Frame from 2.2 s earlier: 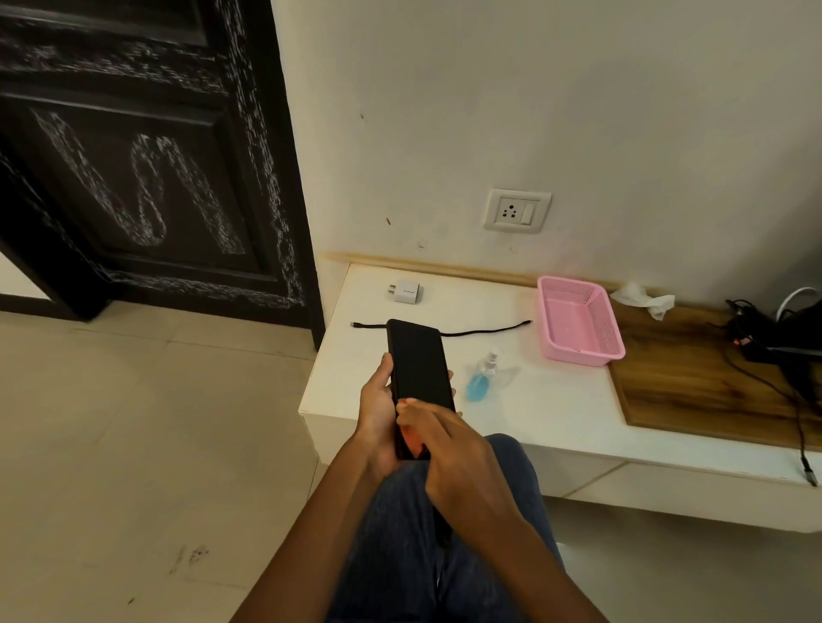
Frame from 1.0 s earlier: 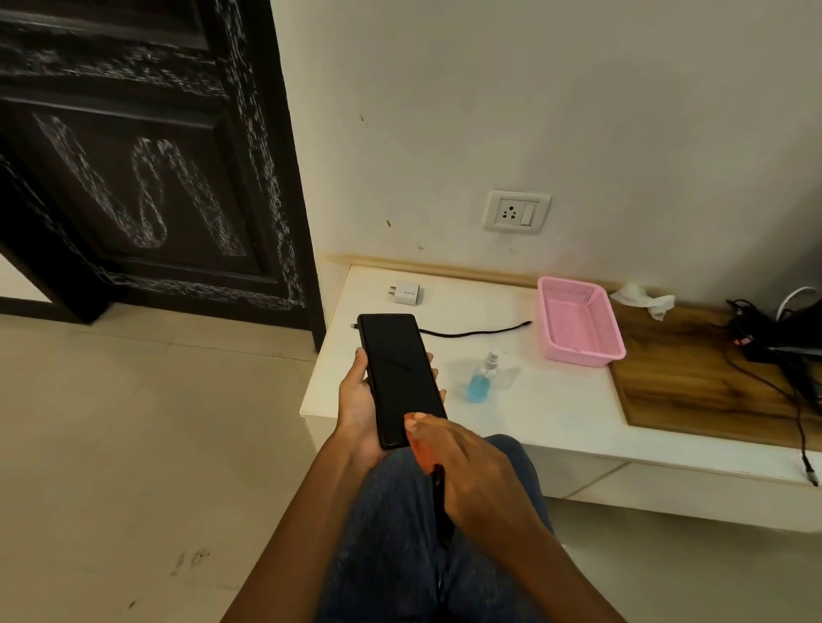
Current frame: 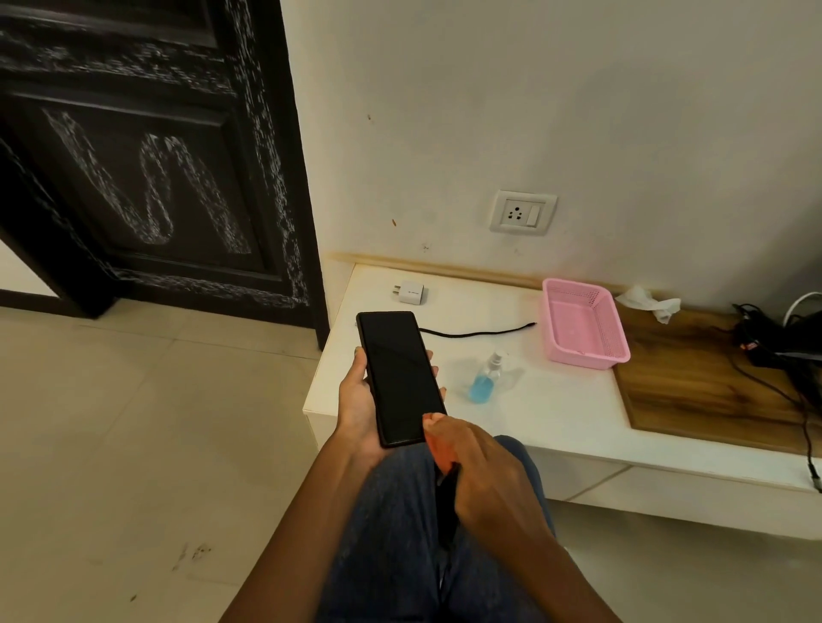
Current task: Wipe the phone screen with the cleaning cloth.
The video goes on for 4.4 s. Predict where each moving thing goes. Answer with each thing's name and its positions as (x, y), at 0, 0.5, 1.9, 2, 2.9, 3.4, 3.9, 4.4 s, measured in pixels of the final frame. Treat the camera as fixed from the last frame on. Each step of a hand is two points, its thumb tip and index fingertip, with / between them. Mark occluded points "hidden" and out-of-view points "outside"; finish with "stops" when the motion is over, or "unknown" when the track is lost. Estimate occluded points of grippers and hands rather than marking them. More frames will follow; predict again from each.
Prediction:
black smartphone: (402, 378) (409, 374) (431, 374) (435, 376) (430, 382) (450, 390) (445, 393) (452, 399)
orange cleaning cloth: (438, 446) (450, 444) (465, 423) (448, 434) (449, 431) (459, 414) (457, 400) (515, 386)
left hand: (364, 347)/(419, 348) (371, 342)/(430, 347) (394, 340)/(453, 358) (400, 340)/(459, 362) (398, 345)/(455, 368) (417, 355)/(472, 377) (414, 355)/(467, 379) (425, 357)/(478, 384)
right hand: (439, 446)/(428, 408) (455, 441)/(448, 422) (480, 439)/(467, 396) (454, 455)/(442, 411) (459, 427)/(456, 408) (458, 384)/(459, 368) (442, 416)/(449, 410) (546, 349)/(545, 356)

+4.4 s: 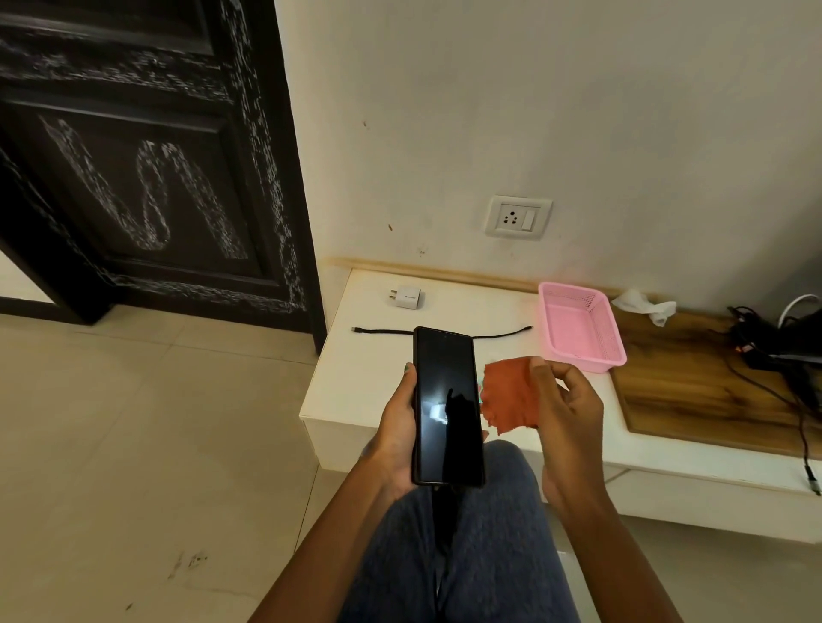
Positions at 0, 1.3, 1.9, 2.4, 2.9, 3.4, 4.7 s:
black smartphone: (447, 406) (463, 414) (462, 415) (463, 415) (458, 414) (452, 415) (448, 413)
orange cleaning cloth: (510, 393) (477, 344) (469, 345) (489, 347) (463, 341) (445, 336) (439, 336)
left hand: (420, 364)/(473, 390) (435, 367)/(480, 378) stops
right hand: (540, 356)/(540, 363) (484, 377)/(482, 344) (469, 373)/(471, 348) (498, 385)/(494, 349) (463, 368)/(464, 338) (450, 360)/(450, 333) (444, 362)/(442, 330)

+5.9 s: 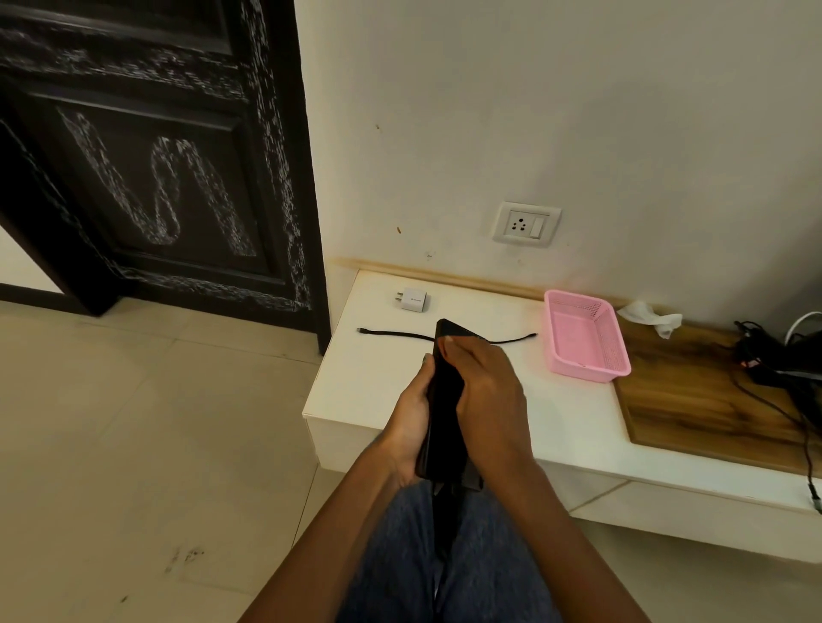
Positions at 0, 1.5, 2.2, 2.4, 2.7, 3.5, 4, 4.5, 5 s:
black smartphone: (450, 405) (458, 405) (459, 405) (449, 408) (451, 398) (460, 396) (452, 393) (436, 392) (455, 397)
orange cleaning cloth: (442, 346) (463, 334) (464, 339) (454, 368) (459, 354) (483, 335) (474, 347) (457, 401) (471, 345)
left hand: (438, 359)/(481, 376) (437, 356)/(486, 377) (431, 360)/(482, 380) (424, 362)/(474, 381) (428, 356)/(479, 378) (432, 349)/(488, 378) (414, 349)/(470, 375) (401, 351)/(461, 373) (427, 350)/(479, 373)
right hand: (456, 373)/(444, 340) (465, 349)/(458, 334) (471, 361)/(466, 336) (470, 407)/(457, 367) (478, 393)/(465, 351) (508, 381)/(486, 332) (497, 392)/(479, 343) (461, 441)/(450, 409) (471, 385)/(462, 345)

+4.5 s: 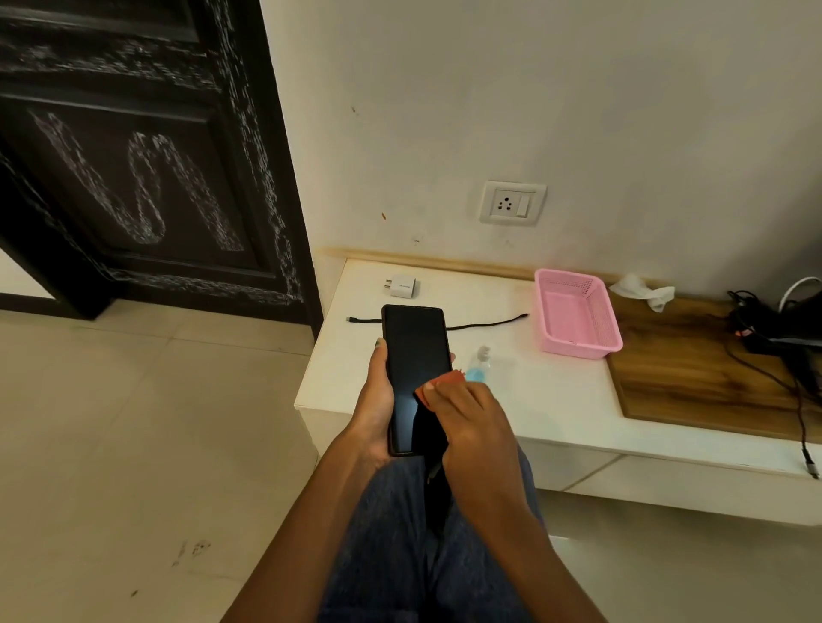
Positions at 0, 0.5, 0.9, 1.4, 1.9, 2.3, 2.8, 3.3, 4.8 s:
black smartphone: (419, 378) (436, 381) (422, 379) (424, 380) (424, 384) (417, 389) (401, 378) (397, 372) (425, 381)
orange cleaning cloth: (438, 385) (449, 328) (422, 403) (425, 325) (423, 348) (410, 354) (394, 417) (441, 419) (440, 309)
left hand: (381, 338)/(443, 357) (406, 336)/(458, 356) (389, 339)/(449, 365) (407, 336)/(457, 348) (408, 340)/(451, 349) (396, 347)/(438, 352) (367, 346)/(424, 361) (362, 337)/(423, 347) (396, 338)/(445, 355)
right hand: (443, 425)/(431, 394) (452, 368)/(441, 329) (431, 444)/(413, 417) (435, 359)/(427, 327) (406, 411)/(414, 389) (415, 387)/(398, 362) (401, 452)/(383, 431) (450, 452)/(438, 429) (439, 338)/(430, 311)

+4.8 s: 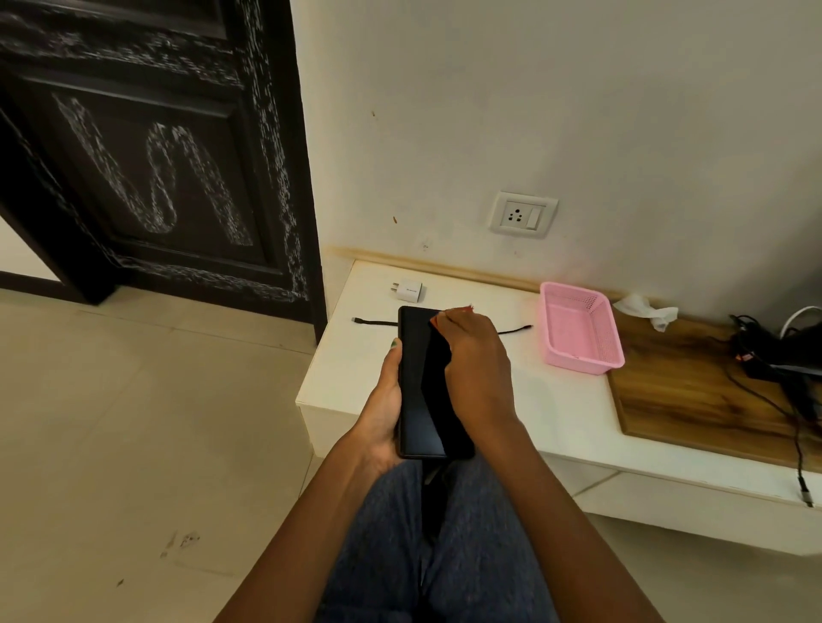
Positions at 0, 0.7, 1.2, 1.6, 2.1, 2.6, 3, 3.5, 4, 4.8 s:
black smartphone: (432, 383) (417, 390) (410, 377) (406, 364) (416, 363) (419, 368) (420, 366) (419, 375) (421, 374) (429, 365)
orange cleaning cloth: (451, 313) (419, 340) (416, 421) (443, 436) (480, 404) (456, 424) (459, 422) (447, 437) (444, 411) (453, 388)
left hand: (405, 339)/(452, 359) (400, 341)/(444, 351) (377, 341)/(436, 357) (373, 323)/(428, 340) (378, 325)/(437, 340) (387, 325)/(433, 351) (383, 326)/(431, 340) (380, 340)/(426, 358) (386, 328)/(410, 359) (400, 333)/(405, 348)
right hand: (448, 341)/(440, 315) (429, 388)/(406, 353) (418, 473)/(406, 443) (463, 427)/(430, 426) (500, 410)/(493, 375) (455, 422)/(444, 403) (458, 416)/(449, 398) (447, 421)/(440, 402) (443, 402)/(438, 391) (456, 392)/(455, 389)

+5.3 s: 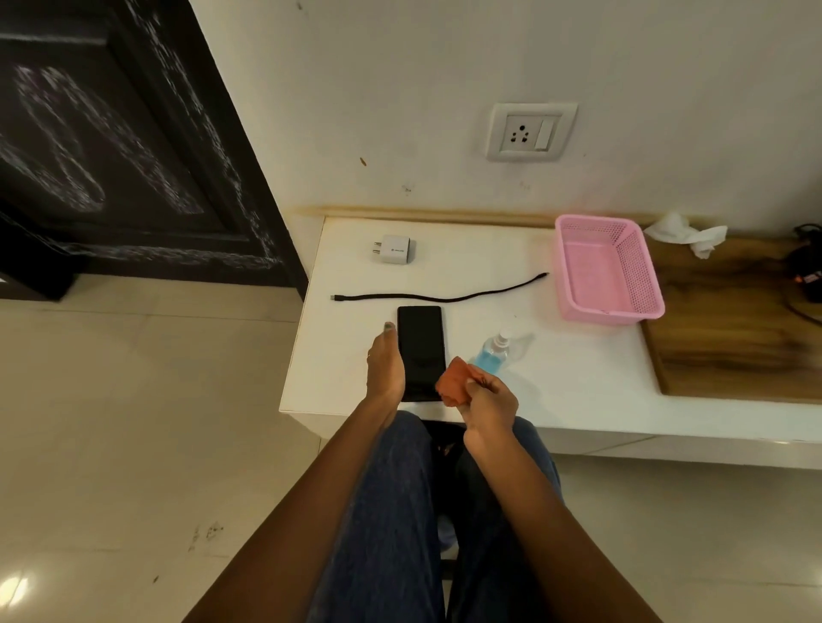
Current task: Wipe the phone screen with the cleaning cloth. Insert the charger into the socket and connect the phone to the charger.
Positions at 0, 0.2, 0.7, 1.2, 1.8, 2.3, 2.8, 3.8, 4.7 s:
orange cleaning cloth: (455, 382) (459, 384) (559, 382) (551, 378) stops
white charger plug: (394, 249) (394, 249) (394, 249) (394, 249) (394, 249) (394, 249) (403, 253) (361, 297) (353, 299)
left hand: (387, 325)/(388, 326) (422, 353)/(427, 346) (540, 371)/(539, 369) (553, 372)/(544, 371) (427, 358)/(439, 352) (388, 324)/(376, 304) (390, 313)/(358, 285) (354, 308)/(340, 294) (354, 303)/(332, 293)
right hand: (468, 379)/(472, 374) (472, 384)/(477, 374) (578, 365)/(581, 366) (574, 374)/(579, 362) (540, 359)/(524, 338) (421, 307)/(411, 300) (406, 265)/(411, 235) (336, 292)/(355, 273) (369, 269)/(365, 264)

